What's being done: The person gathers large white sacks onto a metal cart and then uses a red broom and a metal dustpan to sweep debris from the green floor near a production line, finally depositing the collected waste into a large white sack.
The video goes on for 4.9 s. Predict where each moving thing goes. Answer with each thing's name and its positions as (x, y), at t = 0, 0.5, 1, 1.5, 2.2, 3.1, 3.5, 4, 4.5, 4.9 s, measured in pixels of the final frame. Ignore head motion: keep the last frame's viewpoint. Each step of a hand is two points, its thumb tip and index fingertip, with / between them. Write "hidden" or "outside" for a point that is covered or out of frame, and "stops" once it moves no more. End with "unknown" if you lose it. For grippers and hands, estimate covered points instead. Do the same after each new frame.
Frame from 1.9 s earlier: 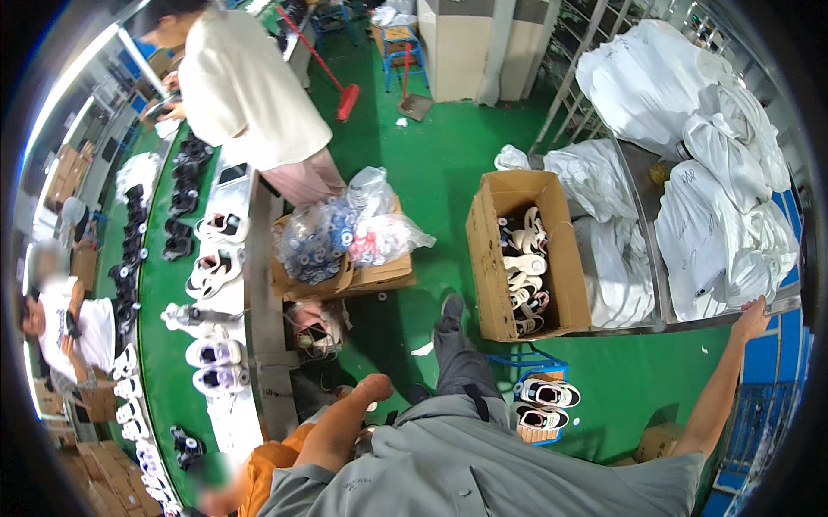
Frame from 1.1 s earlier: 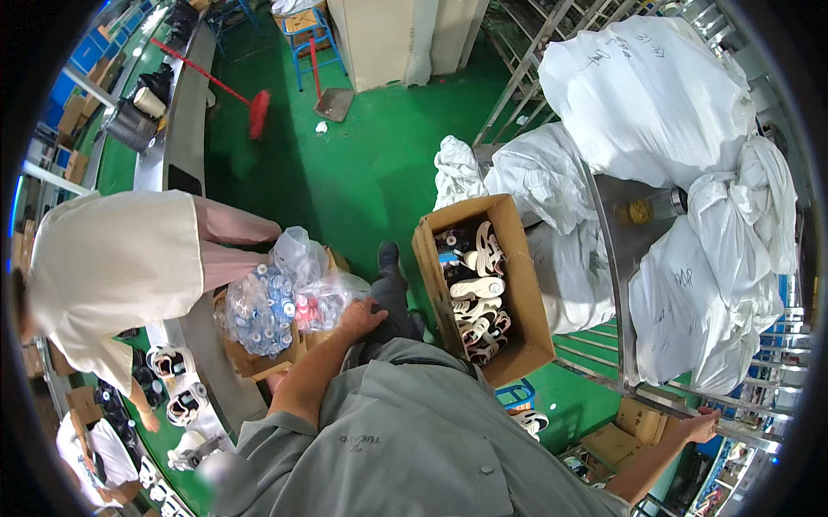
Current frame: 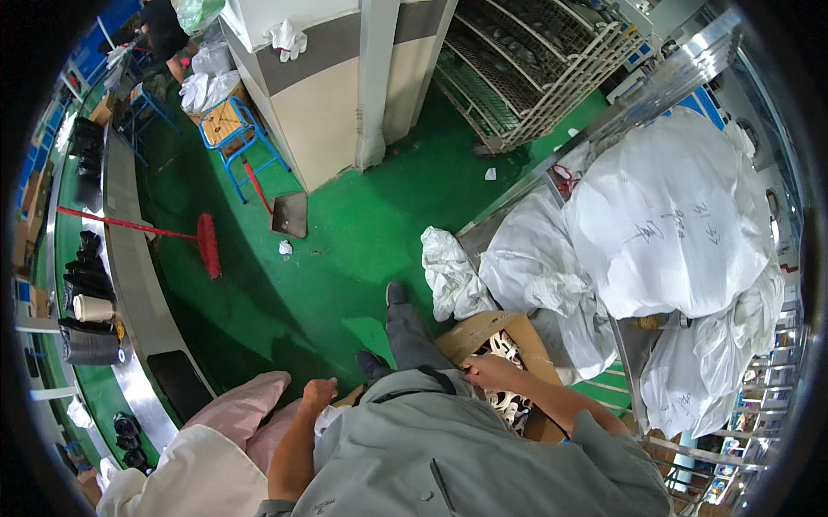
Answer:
left hand: (338, 391)/(332, 397) (343, 342)/(341, 354) (342, 372)/(347, 379) (280, 332)/(286, 337) (379, 324)/(387, 327) (294, 344)/(303, 345) (284, 346)/(286, 343) (207, 301)/(213, 305) (212, 307)/(217, 310) (144, 276)/(146, 283)
right hand: (469, 379)/(469, 371) (455, 294)/(450, 290) (424, 270)/(420, 270) (326, 234)/(321, 232) (319, 211)/(318, 211) (291, 209)/(295, 211) (259, 210)/(264, 211) (210, 193)/(214, 194) (170, 189)/(173, 187) (122, 196)/(110, 201)

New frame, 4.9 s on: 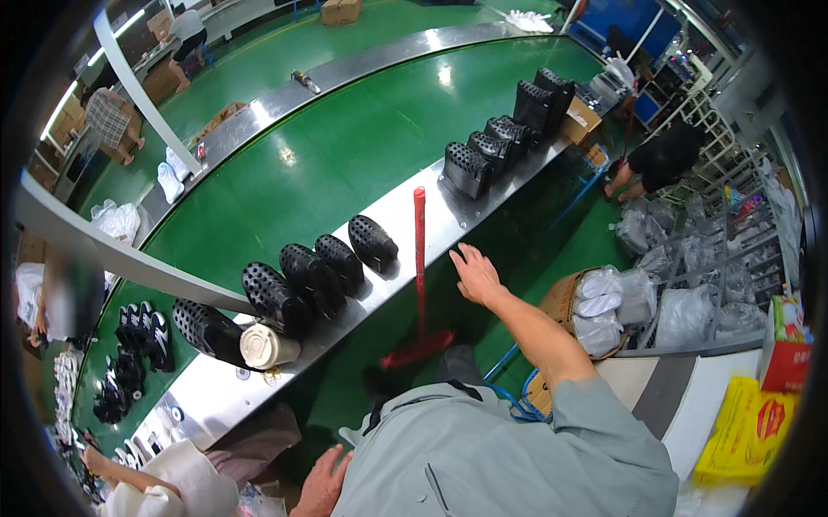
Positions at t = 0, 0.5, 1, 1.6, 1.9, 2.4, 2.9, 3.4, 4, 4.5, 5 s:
left hand: (347, 470)/(341, 449) (458, 471)/(447, 454) (473, 436)/(454, 419) (520, 396)/(487, 390) (521, 403)/(487, 396) (510, 407)/(474, 396) (501, 402)/(471, 391) (500, 405)/(472, 394) (517, 407)/(486, 397) (513, 409)/(481, 398) (502, 408)/(479, 396)
right hand: (463, 281)/(455, 253) (432, 271)/(420, 236) (427, 263)/(419, 235) (430, 249)/(418, 220) (429, 250)/(417, 221) unknown

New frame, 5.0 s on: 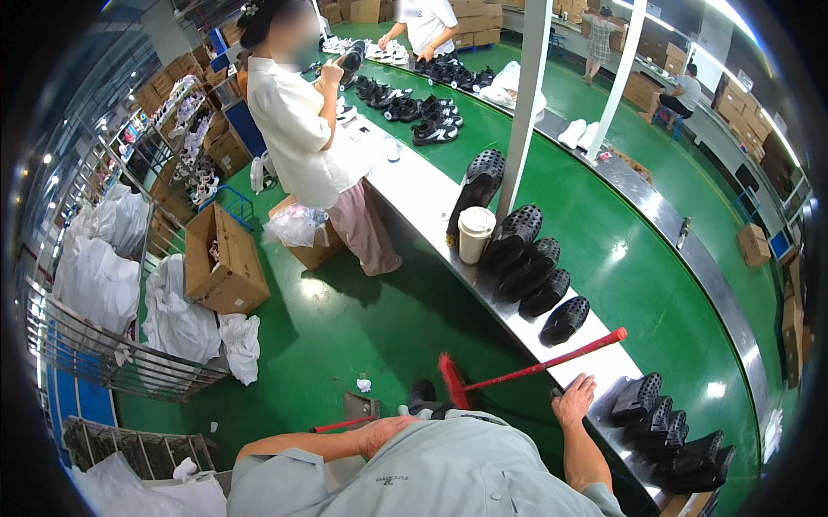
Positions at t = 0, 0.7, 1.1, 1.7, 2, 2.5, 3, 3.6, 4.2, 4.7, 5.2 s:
left hand: (407, 451)/(425, 429) (405, 450)/(423, 427) (407, 446)/(423, 428) (402, 450)/(421, 426) (405, 450)/(423, 423) (405, 449)/(423, 422) (407, 449)/(423, 424) (405, 455)/(424, 426) (406, 464)/(428, 433) (412, 468)/(425, 435) (419, 485)/(431, 451)

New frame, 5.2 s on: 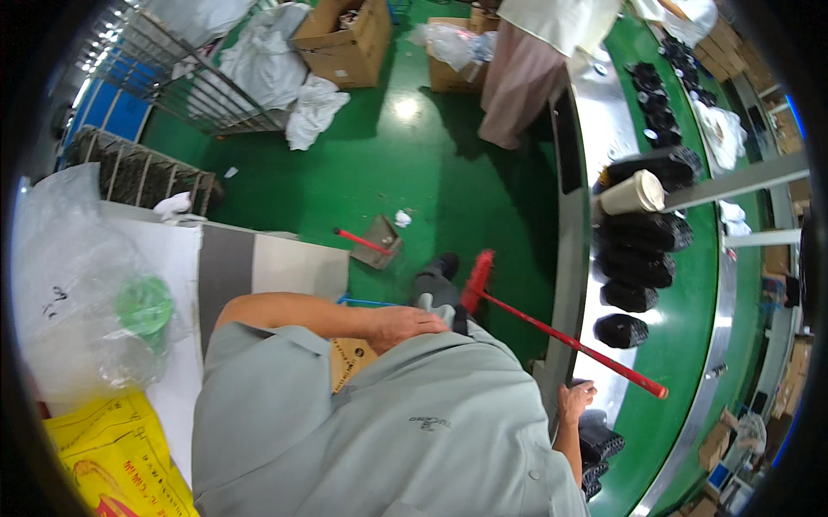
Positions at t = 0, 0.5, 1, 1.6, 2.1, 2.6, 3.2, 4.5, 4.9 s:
red broom: (554, 333) (554, 331) (533, 329) (484, 218) (467, 175) (373, 148) (252, 169) (236, 199) (242, 189)
left hand: (408, 361)/(449, 339) (419, 409)/(452, 388) (401, 378)/(427, 347) (394, 344)/(406, 304) (433, 300)/(433, 287) (410, 287)/(393, 268) (257, 277)/(247, 292) (247, 271)/(246, 290) (237, 262)/(239, 286)
right hand: (565, 390)/(591, 384) (569, 354)/(572, 339) (565, 359)/(567, 351) (539, 257)/(533, 247) (515, 207)/(518, 207) (424, 148)/(419, 148) (277, 157)/(279, 158) (262, 181)/(261, 184) (263, 173)/(258, 176)

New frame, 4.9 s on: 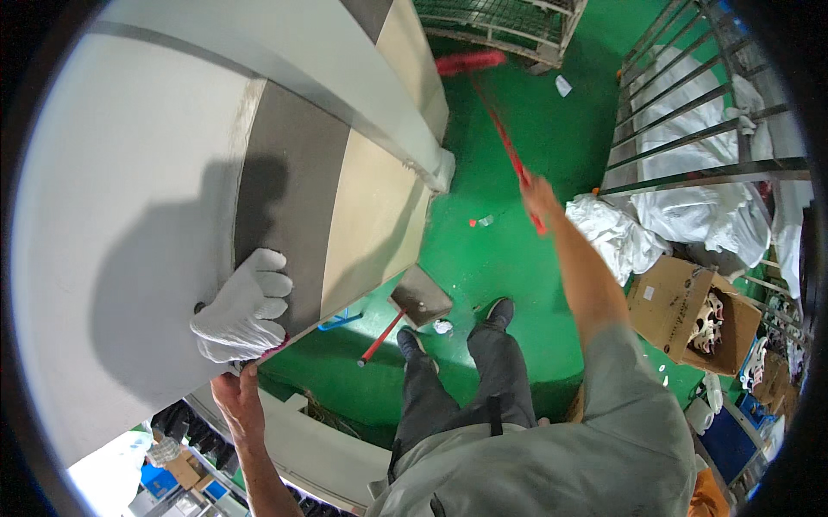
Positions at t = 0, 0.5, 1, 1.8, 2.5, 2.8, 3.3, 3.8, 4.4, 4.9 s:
red broom: (501, 129) (554, 294) (585, 152) (510, 382) (466, 399) (483, 412) (431, 433) (382, 428) (389, 457) (345, 438)
metal dustpan with red handle: (420, 296) (420, 296) (420, 296) (420, 296) (414, 300) (408, 313) (391, 310) stops
crumpled white paper ball: (442, 327) (442, 327) (442, 327) (442, 327) (442, 327) (442, 327) (442, 327) (442, 327) (442, 327) (403, 327)
flat white paper scrap: (563, 85) (563, 85) (547, 85) (446, 293) (439, 288) stops
small clear bottle with red cap: (483, 221) (483, 221) (483, 221) (483, 221) (483, 221) (483, 221) (483, 221) (439, 275) (398, 326) (386, 337)
left hand: (248, 369)/(233, 354) (248, 359)/(234, 347) (245, 355)/(233, 347) (281, 353)/(269, 342) (377, 340)/(371, 335) (353, 348)/(350, 344) (348, 351)/(348, 348) (367, 342)/(367, 339) (352, 344)/(352, 343) (363, 357)/(362, 354)
right hand: (515, 181)/(513, 168) (582, 413)/(584, 392) (581, 205)/(579, 202) (523, 487)/(536, 466) (478, 491)/(487, 475) (460, 483)/(472, 468) (407, 497)/(422, 484) (362, 487)/(376, 475) (341, 509)/(357, 501) (312, 501)/(323, 488)

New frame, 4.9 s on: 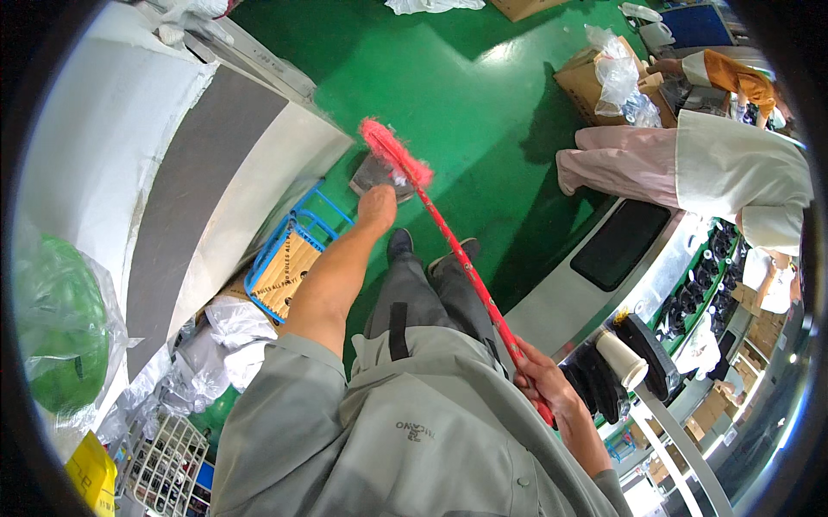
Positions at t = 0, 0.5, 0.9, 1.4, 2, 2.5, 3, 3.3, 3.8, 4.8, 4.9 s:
red broom: (458, 252) (493, 198) (496, 269) (456, 121) (496, 261) (487, 281) (500, 211) (479, 233) (485, 348) (493, 360) (503, 362)
metal dustpan with red handle: (380, 178) (394, 196) (388, 193) (400, 209) (402, 230) (403, 227) (405, 247) (400, 257) (400, 258) (406, 273) (406, 279)
crumpled white paper ball: (400, 180) (386, 201) (394, 209) (404, 219) (405, 230) (403, 238) (401, 246) (395, 254) (399, 253) (397, 261) (400, 268)
flat white paper scrap: (389, 136) (389, 136) (398, 168) (410, 210) (414, 231) (413, 237) (412, 244) (406, 254) (409, 254) (409, 267) (411, 273)
small clear bottle with red cap: (394, 187) (398, 206) hidden hidden hidden hidden hidden hidden hidden hidden hidden
small round white spool: (427, 177) (427, 177) (427, 177) (427, 177) (410, 221) (402, 244) (394, 280) (387, 288) (376, 294) (388, 305) (384, 313)
left hand: (387, 197)/(386, 200) (380, 217)/(379, 220) (388, 214)/(388, 218) (396, 249)/(392, 256) (401, 259)/(401, 262) (415, 253)/(415, 256) (397, 286)/(392, 293) (399, 290)/(397, 293) (397, 298)/(397, 299) (397, 321)/(391, 320) (394, 330)/(387, 331)
right hand: (523, 359)/(515, 340) (537, 288)/(538, 261) (581, 357)/(576, 333) (513, 181)/(503, 159) (565, 349)/(563, 328) (535, 387)/(535, 357) (532, 294)/(532, 272) (517, 301)/(516, 278) (514, 449)/(516, 432) (492, 447)/(498, 430) (497, 440)/(505, 422)

